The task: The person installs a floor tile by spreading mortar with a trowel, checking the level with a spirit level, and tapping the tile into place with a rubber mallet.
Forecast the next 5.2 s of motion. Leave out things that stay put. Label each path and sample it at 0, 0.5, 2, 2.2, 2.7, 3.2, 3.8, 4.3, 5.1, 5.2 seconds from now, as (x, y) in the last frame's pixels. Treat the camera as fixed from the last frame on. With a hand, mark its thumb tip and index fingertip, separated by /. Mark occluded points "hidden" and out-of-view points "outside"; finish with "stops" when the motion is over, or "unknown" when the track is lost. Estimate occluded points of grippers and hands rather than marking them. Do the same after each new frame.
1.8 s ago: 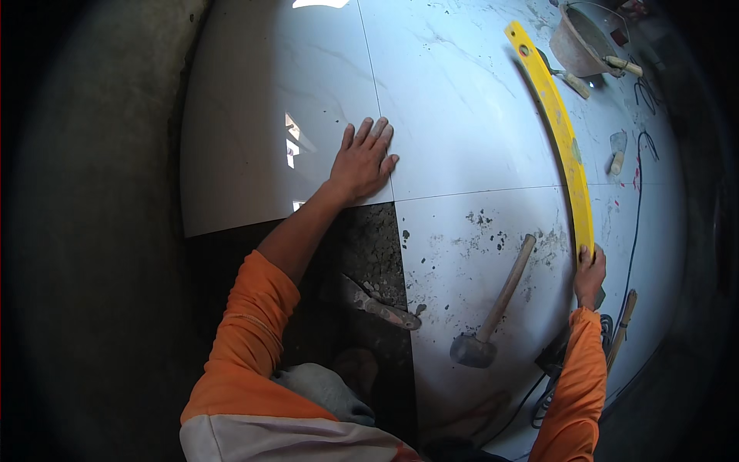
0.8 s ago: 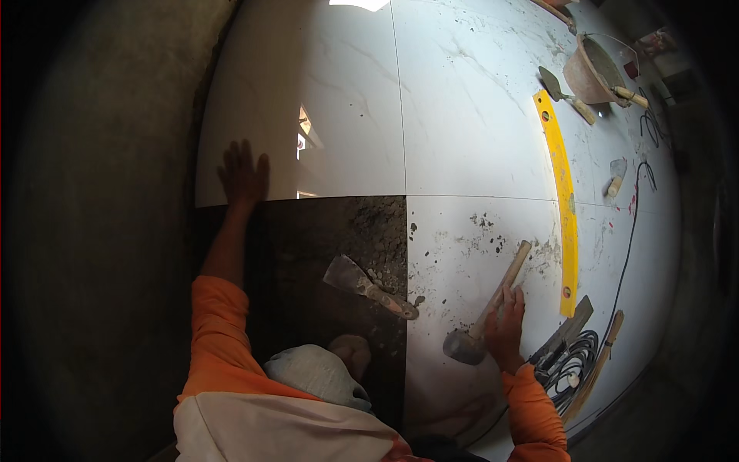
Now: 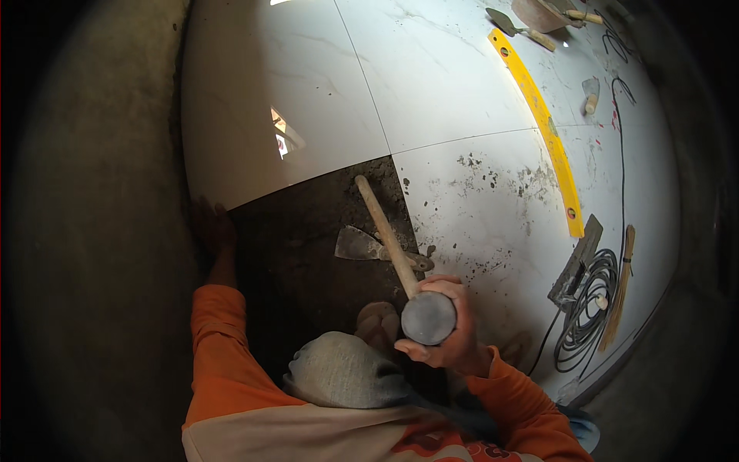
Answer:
rubber mallet with wooden handle: (404, 271) (391, 254) (508, 251) (516, 227) (504, 224) (505, 227) (622, 233) (402, 59) (244, 171) (229, 168)
left hand: (218, 205)/(200, 197) (217, 207)/(201, 197) (279, 171)/(253, 158) (379, 169)/(363, 136) (390, 217)/(383, 185) (365, 200)/(355, 181) (321, 165)/(312, 153) (283, 198)/(279, 177) (229, 219)/(220, 217) (225, 218)/(217, 219)
right hand: (401, 343)/(433, 284) (385, 296)/(413, 259) (482, 303)/(521, 265) (490, 269)/(516, 246) (476, 274)/(491, 248) (515, 207)/(508, 199) (650, 285)/(634, 273) (411, 77)/(399, 73) (279, 179)/(283, 172) (271, 171)/(277, 163)

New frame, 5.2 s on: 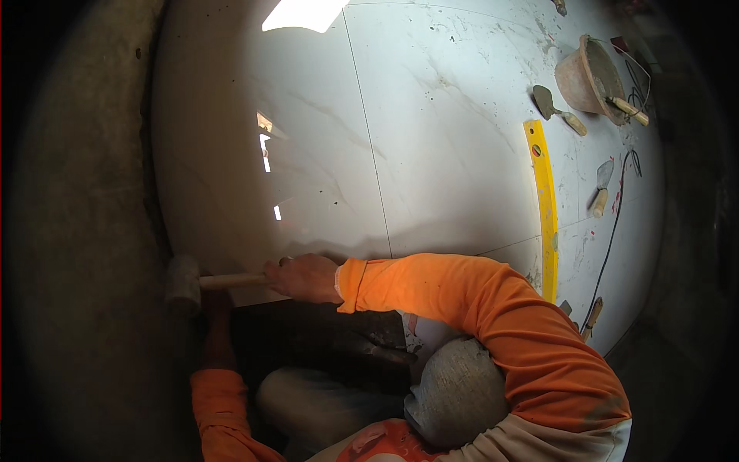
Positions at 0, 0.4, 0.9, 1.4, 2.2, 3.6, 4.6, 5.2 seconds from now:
rubber mallet with wooden handle: (225, 282) (224, 224) (228, 197) (258, 169) (254, 173) (447, 68) (313, 121) (327, 95)
left hand: (215, 283)/(206, 280) (199, 264)/(179, 258) (222, 221)/(195, 218) (229, 212)/(202, 192) (205, 185)/(182, 165) (204, 183)/(179, 162) (264, 97)/(249, 77) (264, 92)/(250, 74)
right hand: (271, 289)/(275, 273) (269, 247)/(279, 232) (288, 218)/(303, 206) (296, 194)/(314, 186) (311, 194)/(327, 187) (325, 90)/(341, 58) (349, 146)/(374, 143) (361, 123)/(382, 129)

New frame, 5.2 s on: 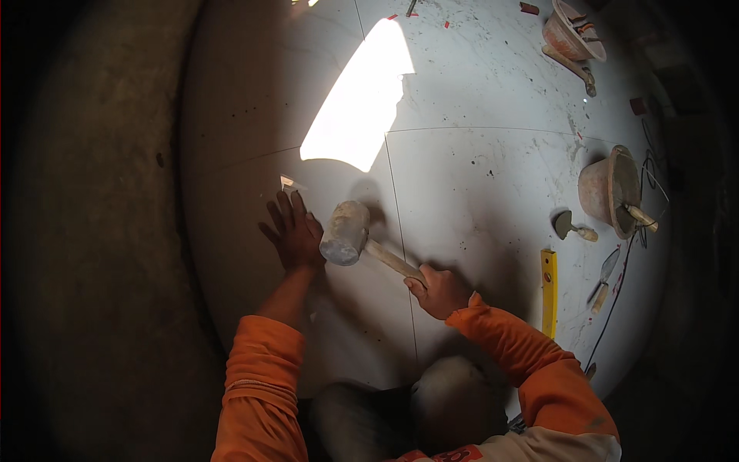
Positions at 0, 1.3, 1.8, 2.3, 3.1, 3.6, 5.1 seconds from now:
rubber mallet with wooden handle: (379, 253) (478, 155) (478, 155) (478, 155) (469, 162) (344, 185) (211, 255)
left hand: (309, 217)/(292, 193) (315, 219)/(292, 195) (245, 161)/(213, 152) (215, 176)/(188, 174) (268, 324)/(236, 322) (269, 316)/(238, 309) (246, 286)/(229, 264)
right hand: (406, 276)/(423, 277) (334, 168)/(349, 128) (362, 161)/(387, 127) (363, 159)/(388, 127) (459, 198)/(472, 180) (375, 248)/(383, 240) (260, 277)/(284, 294)

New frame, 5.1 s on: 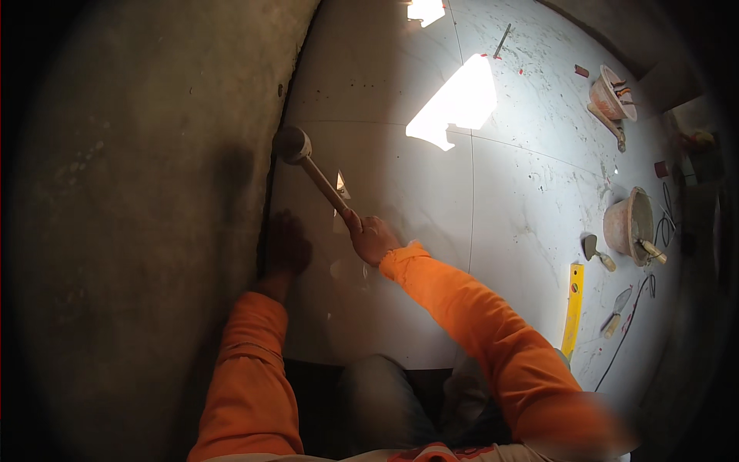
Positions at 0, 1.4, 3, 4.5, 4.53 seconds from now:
rubber mallet with wooden handle: (316, 177) (535, 163) stops
left hand: (311, 237)/(300, 213) (312, 221)/(293, 194) (314, 165)/(303, 140) (329, 145)/(320, 120) (328, 145)/(319, 121)
right hand: (352, 214)/(360, 243) (412, 154)/(430, 136) (426, 177)/(452, 157) (390, 174)/(415, 145) (390, 166)/(416, 140)

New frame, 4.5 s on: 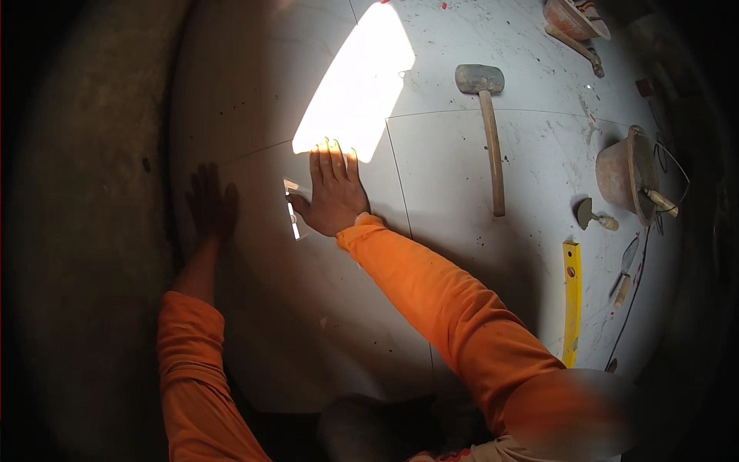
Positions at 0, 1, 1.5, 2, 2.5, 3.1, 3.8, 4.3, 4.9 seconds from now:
rubber mallet with wooden handle: (488, 121) (488, 121) (488, 121) (488, 121) (488, 121) (488, 121) (485, 128) (440, 318) (400, 383)
left hand: (229, 187)/(210, 165) (229, 183)/(209, 161) (277, 302)/(245, 287) (366, 357)/(337, 341) (420, 385)/(406, 369) (303, 380)/(277, 379) (431, 349)/(407, 322) (319, 345)/(281, 336) (316, 342)/(281, 335)
right hand: (290, 199)/(314, 150) (358, 144)/(392, 108) (393, 212)/(408, 173) (416, 335)/(414, 300) (425, 374)/(422, 345) (463, 323)/(464, 296) (471, 171)/(490, 143) (444, 348)/(452, 340) (419, 385)/(429, 372)

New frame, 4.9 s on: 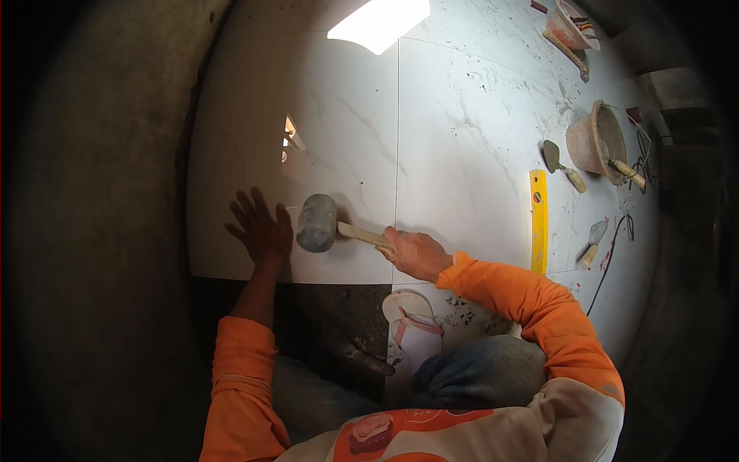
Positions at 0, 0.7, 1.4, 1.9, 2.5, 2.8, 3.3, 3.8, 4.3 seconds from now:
rubber mallet with wooden handle: (358, 234) (351, 226) (295, 192) (248, 226) (255, 229) (372, 145) (491, 165) stops
left hand: (280, 207)/(251, 188) (277, 212)/(249, 193) (249, 217)/(230, 199) (217, 250)/(195, 236) (219, 252)/(197, 239) (216, 253)/(194, 242) (344, 251)/(325, 226) (245, 228)/(221, 210) (237, 230)/(212, 215)
right hand: (377, 254)/(390, 243) (375, 247)/(393, 242) (318, 206)/(341, 202) (271, 236)/(292, 221) (294, 242)/(319, 232) (389, 175)/(407, 176) (376, 267)/(374, 232) (373, 149)/(394, 116) (368, 60)/(394, 43)

